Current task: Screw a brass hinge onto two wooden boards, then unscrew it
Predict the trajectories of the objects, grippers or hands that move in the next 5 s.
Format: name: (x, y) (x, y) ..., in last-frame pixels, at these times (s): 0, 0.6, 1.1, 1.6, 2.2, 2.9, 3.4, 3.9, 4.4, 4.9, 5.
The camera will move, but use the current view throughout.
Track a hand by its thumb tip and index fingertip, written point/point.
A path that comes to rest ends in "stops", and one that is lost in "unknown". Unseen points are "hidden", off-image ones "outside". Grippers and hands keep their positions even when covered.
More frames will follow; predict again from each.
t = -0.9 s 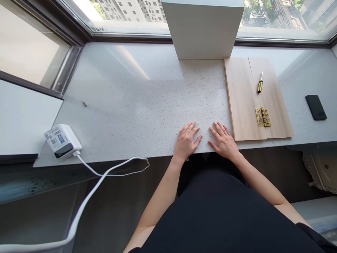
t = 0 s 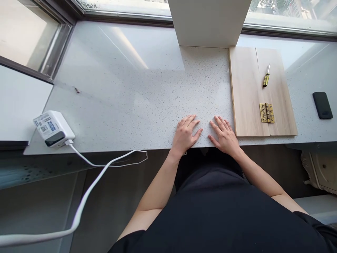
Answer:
pair of wooden boards with brass hinge: (262, 90) (262, 90) (262, 90) (262, 90) (262, 90) (262, 90) (260, 93) (246, 101) (230, 100) (217, 98) (215, 97)
yellow and black screwdriver: (266, 77) (266, 77) (266, 77) (266, 77) (266, 77) (266, 77) (266, 77) (252, 85) (235, 83) (223, 80) (221, 79)
left hand: (201, 128)/(200, 122) (200, 128)/(199, 122) (201, 128)/(200, 122) (200, 128)/(200, 121) (200, 128)/(200, 122) (236, 119)/(231, 107) (243, 120)/(238, 108) (233, 131)/(226, 121) (215, 126)/(208, 120) (200, 121)/(193, 118) (197, 120)/(191, 117)

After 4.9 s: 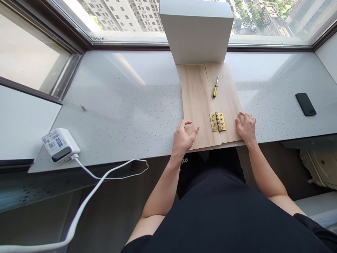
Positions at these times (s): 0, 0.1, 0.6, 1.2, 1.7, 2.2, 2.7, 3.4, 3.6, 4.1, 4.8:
yellow and black screwdriver: (215, 89) (213, 89) (210, 87) (209, 87) (209, 87) (220, 95) (218, 95) (219, 97) (218, 98) (224, 92) (220, 97)
left hand: (198, 126)/(192, 124) (195, 125)/(189, 124) (190, 122)/(184, 120) (190, 120)/(183, 117) (200, 95)/(202, 95) (202, 100)/(202, 100) (202, 106)/(204, 106) (202, 107)/(204, 108) (202, 107)/(204, 108) (203, 106)/(204, 106) (201, 108)/(203, 108)
right hand: (237, 119)/(237, 113) (235, 119)/(235, 113) (230, 117)/(231, 112) (229, 117)/(230, 112) (214, 93)/(205, 85) (220, 98)/(214, 96) (218, 98)/(214, 96) (220, 101)/(221, 95) (219, 102)/(220, 94) (224, 98)/(227, 81) (222, 101)/(224, 85)

